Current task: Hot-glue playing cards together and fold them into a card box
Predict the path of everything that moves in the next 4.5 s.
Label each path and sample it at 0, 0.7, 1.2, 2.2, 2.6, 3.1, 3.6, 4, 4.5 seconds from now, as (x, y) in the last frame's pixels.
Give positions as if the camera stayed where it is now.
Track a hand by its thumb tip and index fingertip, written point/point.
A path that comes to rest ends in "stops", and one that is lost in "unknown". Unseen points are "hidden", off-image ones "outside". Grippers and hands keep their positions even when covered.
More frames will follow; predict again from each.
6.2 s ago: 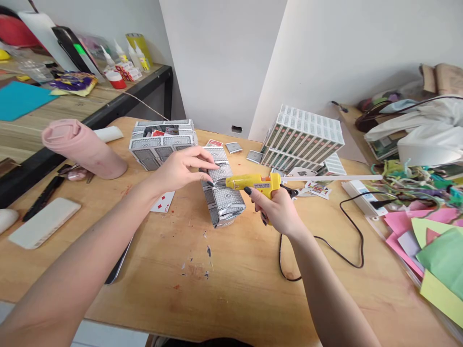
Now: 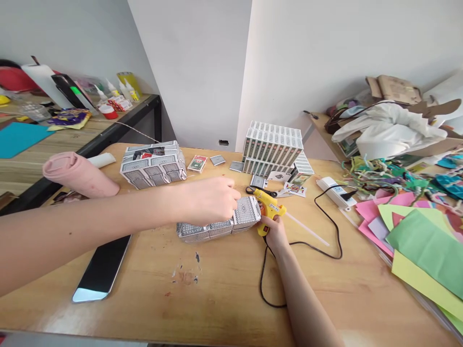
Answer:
open playing-card box: (219, 221) (218, 225) (216, 223) (216, 216) (216, 213) (218, 214) (219, 210) (214, 209) (213, 206)
yellow hot glue gun: (270, 205) (269, 206) (270, 207) (272, 207) (273, 207) (273, 208) (272, 208) (272, 206) (257, 211)
left hand: (217, 206)/(214, 217) (219, 210)/(216, 223) (214, 202)/(212, 218) (219, 203)/(222, 214) (214, 200)/(224, 214) (208, 202)/(224, 213) (208, 215)/(223, 186) (195, 196)/(217, 195) (197, 187)/(221, 191)
right hand: (258, 217)/(259, 209) (260, 218)/(260, 207) (264, 217)/(264, 210) (265, 217)/(267, 210) (267, 217)/(269, 210) (268, 216)/(270, 209) (268, 217)/(269, 209) (260, 217)/(264, 209) (244, 221)/(249, 213)

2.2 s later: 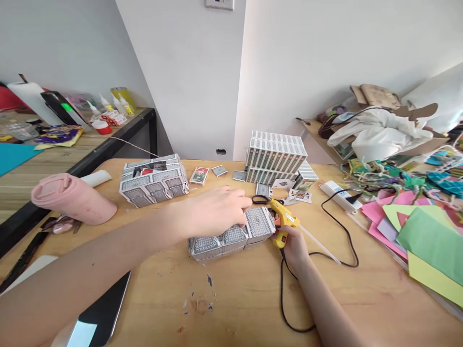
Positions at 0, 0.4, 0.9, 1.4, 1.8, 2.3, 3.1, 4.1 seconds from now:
open playing-card box: (232, 234) (232, 231) (235, 231) (233, 227) (227, 226) (226, 222) (230, 213) (221, 214)
yellow hot glue gun: (284, 218) (285, 217) (285, 218) (285, 218) (286, 217) (272, 224) (263, 232) (286, 241)
left hand: (235, 220)/(238, 231) (229, 216)/(240, 231) (224, 220)/(240, 230) (221, 233)/(237, 200) (206, 213)/(229, 210) (209, 203)/(233, 206) (226, 234)/(228, 216) (216, 241)/(219, 224)
right hand: (278, 228)/(278, 220) (280, 229)/(280, 220) (281, 228)/(282, 220) (281, 228)/(281, 220) (274, 230)/(277, 220) (259, 235)/(262, 226) (242, 251)/(247, 238) (278, 247)/(278, 254)

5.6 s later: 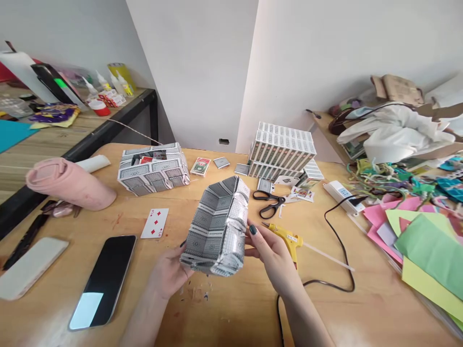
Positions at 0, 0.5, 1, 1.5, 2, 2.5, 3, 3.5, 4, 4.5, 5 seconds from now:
open playing-card box: (216, 227) (228, 215) (238, 218) (237, 216) (218, 210) (221, 204) (226, 209) (230, 208) (227, 208) stops
left hand: (189, 246)/(192, 238) (205, 237)/(208, 228) (209, 255)/(206, 223) (205, 257)/(199, 220) (215, 237)/(197, 213) (219, 227)/(211, 213) (217, 229)/(216, 221) (222, 231)/(222, 224) (222, 241)/(214, 223) (226, 239)/(229, 216) (225, 240)/(228, 212)
right hand: (252, 227)/(238, 217) (257, 220)/(245, 214) (254, 245)/(253, 227) (249, 234)/(244, 224) (235, 242)/(234, 234) (214, 245)/(205, 251) (212, 252)/(208, 253) (216, 250)/(213, 241) (232, 233)/(221, 227) (236, 238)/(226, 212) (236, 242)/(229, 212)

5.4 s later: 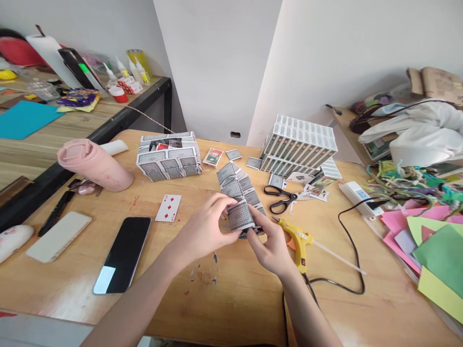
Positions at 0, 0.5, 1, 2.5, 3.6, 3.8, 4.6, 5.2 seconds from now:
left hand: (237, 230)/(238, 208) (236, 231)/(231, 212) (233, 233)/(227, 211) (234, 234)/(229, 211) (233, 236)/(228, 212) (233, 235)/(228, 211) (228, 239)/(226, 222) (231, 240)/(225, 219)
right hand: (249, 232)/(242, 206) (246, 233)/(238, 210) (243, 234)/(235, 213) (244, 235)/(235, 216) (242, 237)/(234, 217) (242, 237)/(233, 217) (238, 240)/(229, 231) (242, 239)/(233, 232)

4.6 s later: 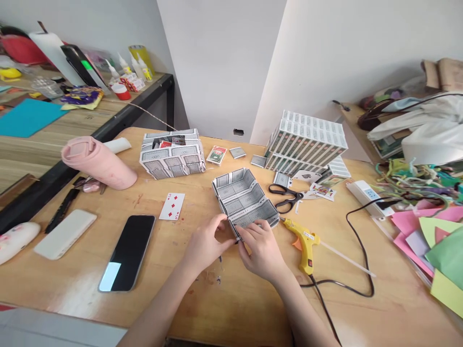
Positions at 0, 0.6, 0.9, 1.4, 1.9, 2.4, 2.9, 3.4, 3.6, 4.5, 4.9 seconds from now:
left hand: (232, 238)/(230, 221) (235, 239)/(229, 218) (238, 237)/(230, 217) (243, 236)/(236, 216) (239, 232)/(236, 212) (237, 234)/(235, 212) (236, 232)/(236, 211) (227, 234)/(230, 207) (227, 233)/(228, 207) (230, 239)/(225, 220) (234, 243)/(228, 223)
right hand: (243, 240)/(233, 230) (247, 238)/(238, 232) (250, 235)/(242, 231) (257, 230)/(250, 222) (254, 232)/(247, 224) (251, 233)/(244, 226) (251, 231)/(243, 225) (240, 231)/(232, 226) (239, 231)/(232, 226) (241, 236)/(234, 231) (243, 238)/(235, 234)

